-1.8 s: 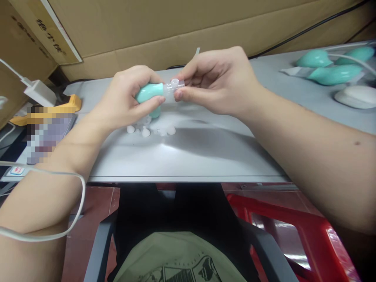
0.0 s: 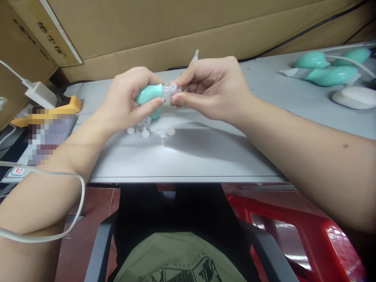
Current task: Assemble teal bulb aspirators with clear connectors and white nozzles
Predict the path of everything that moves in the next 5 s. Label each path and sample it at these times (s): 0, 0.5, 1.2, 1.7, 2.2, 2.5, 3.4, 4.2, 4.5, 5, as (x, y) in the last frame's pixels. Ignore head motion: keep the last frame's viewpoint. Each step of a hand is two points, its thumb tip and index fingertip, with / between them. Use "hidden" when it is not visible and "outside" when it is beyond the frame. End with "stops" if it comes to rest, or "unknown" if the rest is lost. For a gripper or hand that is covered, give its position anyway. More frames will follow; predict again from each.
teal bulb: (149, 93) (148, 93) (127, 77) (135, 86) (133, 85) (135, 88) (141, 91) stops
clear plastic connector: (171, 92) (171, 89) (149, 72) (156, 84) (156, 83) (157, 84) (162, 86) stops
white nozzle: (171, 132) (171, 132) (171, 132) (177, 126) (180, 99) (180, 93) (176, 84) (174, 84) (174, 86) (174, 88)
left hand: (168, 103)/(159, 97) (168, 103)/(162, 93) (154, 92)/(145, 73) (157, 104)/(150, 81) (157, 96)/(151, 80) (156, 98)/(151, 83) (167, 102)/(161, 90) (167, 101)/(160, 92) (171, 101)/(160, 93) (172, 104)/(160, 93)
right hand: (158, 109)/(170, 92) (161, 105)/(173, 96) (174, 135)/(164, 131) (180, 130)/(176, 129) (166, 100)/(173, 96) (169, 105)/(172, 90) (167, 97)/(167, 81) (166, 93)/(168, 87) (166, 91)/(168, 94) (167, 89)/(169, 92)

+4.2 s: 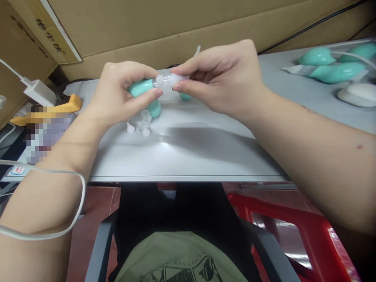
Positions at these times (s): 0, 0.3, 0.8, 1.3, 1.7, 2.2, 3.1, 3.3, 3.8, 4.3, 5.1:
teal bulb: (140, 88) (141, 89) (142, 91) (142, 92) (142, 93) (144, 93) (145, 88) (151, 76) (170, 93) (171, 94) (173, 87)
clear plastic connector: (162, 81) (162, 83) (163, 85) (162, 86) (163, 88) (164, 87) (165, 79) (177, 55) (174, 79) (172, 80) (173, 74)
white nozzle: (176, 80) (175, 82) (175, 84) (174, 87) (175, 88) (175, 86) (182, 75) (196, 40) (179, 65) (175, 65) (175, 62)
left hand: (168, 98)/(161, 89) (172, 98)/(161, 90) (173, 101)/(161, 91) (165, 101)/(153, 90) (167, 98)/(163, 91) (161, 97)/(163, 91) (164, 92)/(171, 81) (160, 93)/(182, 51) (152, 101)/(152, 68) (151, 107)/(149, 83) (154, 116)/(146, 116)
right hand: (168, 90)/(170, 84) (167, 87)/(169, 91) (168, 86)/(170, 89) (170, 89)/(167, 91) (162, 93)/(168, 92) (168, 91)/(172, 90) (152, 87)/(171, 78) (135, 84)/(149, 64) (182, 75)/(174, 67) (173, 77)/(173, 69) (164, 119)/(161, 128)

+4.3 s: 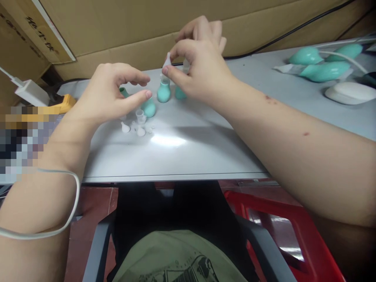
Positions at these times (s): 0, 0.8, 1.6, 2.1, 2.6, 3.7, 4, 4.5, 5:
teal bulb: (164, 93) (162, 86) stops
white nozzle: (140, 131) (140, 131) (142, 129) (145, 103) (148, 98) (151, 96) (151, 95) (152, 95) (154, 99)
left hand: (144, 107)/(143, 82) (145, 115)/(138, 115) (134, 125)/(135, 130) (146, 109)/(133, 108) (153, 110)/(138, 104) (164, 107)/(152, 101) (161, 105)/(152, 100) (160, 103)/(154, 102) (158, 103)/(148, 112)
right hand: (166, 76)/(165, 69) (157, 118)/(154, 127) (157, 124)/(152, 132) (147, 114)/(157, 108) (148, 107)/(157, 100) (150, 104)/(158, 97) (152, 106)/(159, 96) (150, 103)/(160, 96) (147, 108)/(162, 92)

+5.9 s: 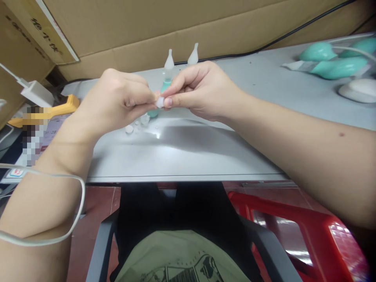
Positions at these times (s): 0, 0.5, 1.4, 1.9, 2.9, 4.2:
white nozzle: (160, 102) (160, 103) (152, 97) (152, 125) (154, 130) (154, 130)
clear plastic connector: (145, 119) (145, 119) (145, 119) (145, 119) (145, 118) (155, 92)
left hand: (166, 109)/(153, 114) (170, 113)/(149, 116) (162, 102)/(146, 106) (148, 123)/(153, 128) (146, 119)/(145, 120) (167, 89)/(155, 80)
right hand: (155, 109)/(166, 99) (154, 110)/(165, 100) (153, 115)/(164, 112) (163, 123)/(158, 131) (164, 119)/(165, 123) (155, 92)/(163, 89)

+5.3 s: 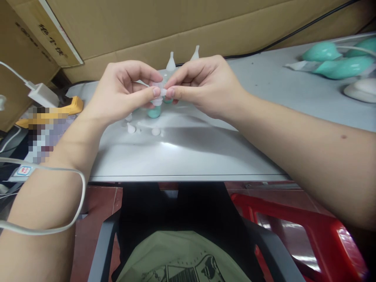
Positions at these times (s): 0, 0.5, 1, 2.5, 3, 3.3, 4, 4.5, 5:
clear plastic connector: (158, 96) (158, 97) (160, 97) (162, 89) (162, 86) (170, 74) (172, 84) (174, 84) (170, 85)
teal bulb: (154, 111) (154, 111) (154, 111) (154, 111) (154, 111) (154, 111) (157, 108) (146, 91) (150, 99)
left hand: (170, 95)/(161, 85) (171, 100)/(161, 85) (179, 101)/(164, 87) (180, 92)/(164, 94) (190, 83)/(170, 86) (167, 103)/(159, 75) (160, 112)/(160, 108) (168, 90)/(154, 93) (166, 107)/(155, 108)
right hand: (154, 98)/(166, 91) (155, 102)/(166, 95) (151, 103)/(168, 96) (157, 95)/(170, 93) (154, 93)/(170, 90) (157, 88)/(181, 72) (172, 93)/(177, 78) (168, 87)/(181, 77) (166, 90)/(174, 78)

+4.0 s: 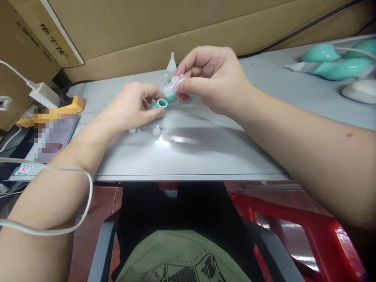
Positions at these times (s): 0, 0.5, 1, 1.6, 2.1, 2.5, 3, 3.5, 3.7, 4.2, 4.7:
white nozzle: (157, 131) (157, 131) (157, 131) (157, 131) (157, 131) (157, 131) (157, 131) (157, 131) (157, 131) (157, 131) (166, 122)
clear plastic connector: (174, 85) (176, 84) (172, 85) (169, 86) (169, 85) (169, 90) (169, 88) (169, 90) (169, 92) (151, 63) (158, 85)
teal bulb: (158, 108) (148, 91) (152, 99) (153, 97) (154, 96) (154, 99) (154, 97) (154, 98) (156, 100) (135, 77) (140, 91)
left hand: (162, 112)/(161, 108) (170, 91)/(155, 93) (167, 107)/(156, 108) (157, 104)/(158, 106) (159, 100)/(157, 104) (157, 104)/(156, 108) (162, 102)/(160, 107) (162, 104)/(158, 107) (162, 105)/(159, 108) (163, 74)/(150, 78) (167, 95)/(151, 94)
right hand: (174, 93)/(178, 79) (169, 87)/(182, 78) (167, 90)/(176, 78) (156, 92)/(176, 85) (153, 94)/(176, 82) (153, 96)/(172, 90) (152, 98)/(175, 86) (151, 106)/(172, 91) (155, 105)/(171, 91) (155, 125)/(158, 115) (165, 126)/(166, 125)

